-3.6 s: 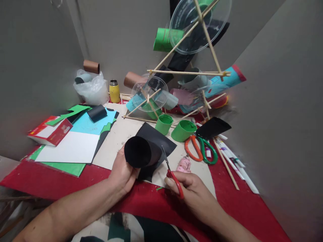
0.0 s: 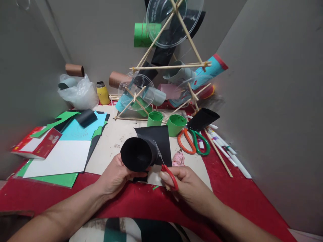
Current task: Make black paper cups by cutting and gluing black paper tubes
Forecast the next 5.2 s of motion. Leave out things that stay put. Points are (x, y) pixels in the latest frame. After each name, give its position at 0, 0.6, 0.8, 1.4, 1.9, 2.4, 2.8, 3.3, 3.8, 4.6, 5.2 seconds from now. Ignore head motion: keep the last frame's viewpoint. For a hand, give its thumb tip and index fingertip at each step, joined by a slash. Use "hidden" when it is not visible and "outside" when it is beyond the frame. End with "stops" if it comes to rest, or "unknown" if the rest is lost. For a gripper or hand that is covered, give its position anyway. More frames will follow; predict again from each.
black paper cup: (138, 153) (132, 156) (129, 150) (134, 153) (134, 156) (133, 156) (131, 155) (132, 161) (132, 163) (130, 163) (132, 166)
red-handled scissors: (165, 167) (166, 171) (168, 172) (163, 170) (163, 170) (161, 167) (162, 167) (163, 168) (162, 169) (163, 173) (163, 173)
black paper scrap: (160, 138) (159, 139) (153, 136) (157, 139) (160, 142) (161, 142) (161, 143) (164, 147) (163, 153) (161, 156) (159, 158)
left hand: (149, 172)/(147, 161) (140, 159)/(136, 155) (137, 154)/(133, 148) (139, 156)/(134, 153) (140, 160)/(134, 149) (140, 160)/(136, 154) (140, 162)/(138, 161) (142, 162)/(139, 145) (138, 163)/(139, 146) (135, 166)/(138, 148) (136, 165)/(139, 149)
right hand: (158, 170)/(172, 189) (166, 177)/(172, 202) (168, 179)/(173, 205) (162, 175)/(169, 198) (161, 174)/(167, 196) (156, 171)/(166, 190) (156, 171)/(166, 190) (157, 174)/(169, 191) (155, 177)/(170, 192) (158, 180)/(173, 199) (163, 176)/(168, 207)

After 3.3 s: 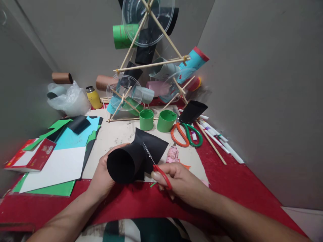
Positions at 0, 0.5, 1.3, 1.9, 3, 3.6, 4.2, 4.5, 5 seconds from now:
black paper cup: (125, 163) (125, 165) (123, 165) (125, 168) hidden (119, 141) (114, 143) stops
red-handled scissors: (155, 166) (154, 167) (155, 170) (155, 171) (156, 171) (171, 151) (172, 151) (170, 151) (173, 150)
black paper scrap: (154, 145) (155, 151) (153, 154) (151, 156) (132, 145) (132, 145) (132, 145) (126, 141) (138, 179)
left hand: (134, 163)/(130, 146) (130, 164)/(130, 147) (127, 167)/(130, 149) (128, 166)/(131, 150) unknown
right hand: (148, 173)/(163, 188) (147, 176)/(164, 189) (149, 179)/(167, 195) (153, 174)/(163, 204) (151, 180)/(171, 193) (167, 157)/(178, 176) (166, 159)/(177, 174) (164, 160)/(176, 174) (168, 157)/(176, 173)

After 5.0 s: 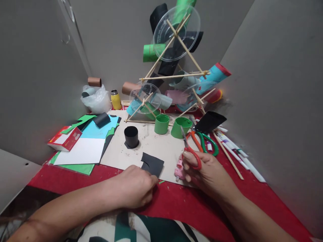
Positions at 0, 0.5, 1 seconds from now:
black paper scrap: (153, 164) (154, 168) (152, 171)
left hand: (150, 188)/(150, 189) (155, 183)/(154, 168) (144, 173)/(150, 175)

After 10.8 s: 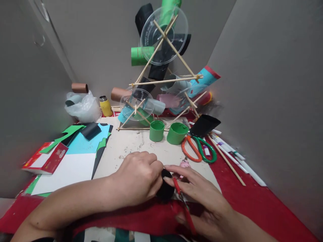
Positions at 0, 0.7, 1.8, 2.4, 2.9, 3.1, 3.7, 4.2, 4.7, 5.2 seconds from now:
black paper cup: (166, 186) (166, 167) (145, 156) (140, 149) (148, 142) (146, 140) (151, 138) (151, 137) (151, 137) (151, 172)
red-handled scissors: (182, 199) (200, 180) (206, 181) (196, 178) (194, 179) (193, 179) (191, 181) (199, 176) (204, 173) (205, 176)
left hand: (160, 173)/(157, 175) (133, 139)/(137, 136) (138, 154)/(150, 160) (134, 149)/(144, 152) (141, 140)/(141, 138) (135, 142)/(135, 132) (150, 144)/(154, 141) (139, 143)/(145, 134) (149, 144)/(147, 148) (144, 163)/(130, 170)
right hand: (174, 207)/(164, 180) (183, 184)/(181, 160) (183, 187)/(179, 168) (180, 187)/(175, 171) (178, 185)/(174, 172) (177, 186)/(172, 173) (179, 186)/(175, 175) (180, 182)/(176, 175) (182, 178)/(189, 189) (182, 181)/(182, 180)

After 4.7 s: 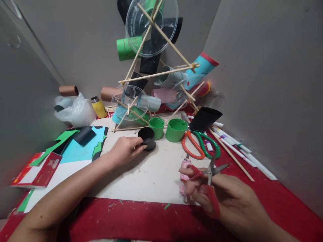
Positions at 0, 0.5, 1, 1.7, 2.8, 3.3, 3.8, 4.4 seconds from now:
black paper cup: (147, 138) (148, 182) (139, 168) (147, 171) (163, 171) (154, 183) (136, 176) (127, 194)
red-handled scissors: (209, 180) (209, 182) (213, 182) (225, 184) (200, 191) (183, 208) (217, 201) (179, 194)
left hand: (145, 147)/(144, 151) (139, 172)/(125, 180) (136, 177)/(132, 180) (139, 181)/(137, 183) (129, 158)/(136, 154) (141, 161)/(150, 164) (132, 155)/(146, 164) (126, 162)/(141, 179)
right hand: (183, 187)/(193, 200) (184, 189)/(184, 186) (183, 193)/(190, 199) (188, 193)/(181, 173) (184, 195)/(178, 165) (176, 214)/(165, 183) (186, 217)/(179, 173) (172, 206)/(199, 214)

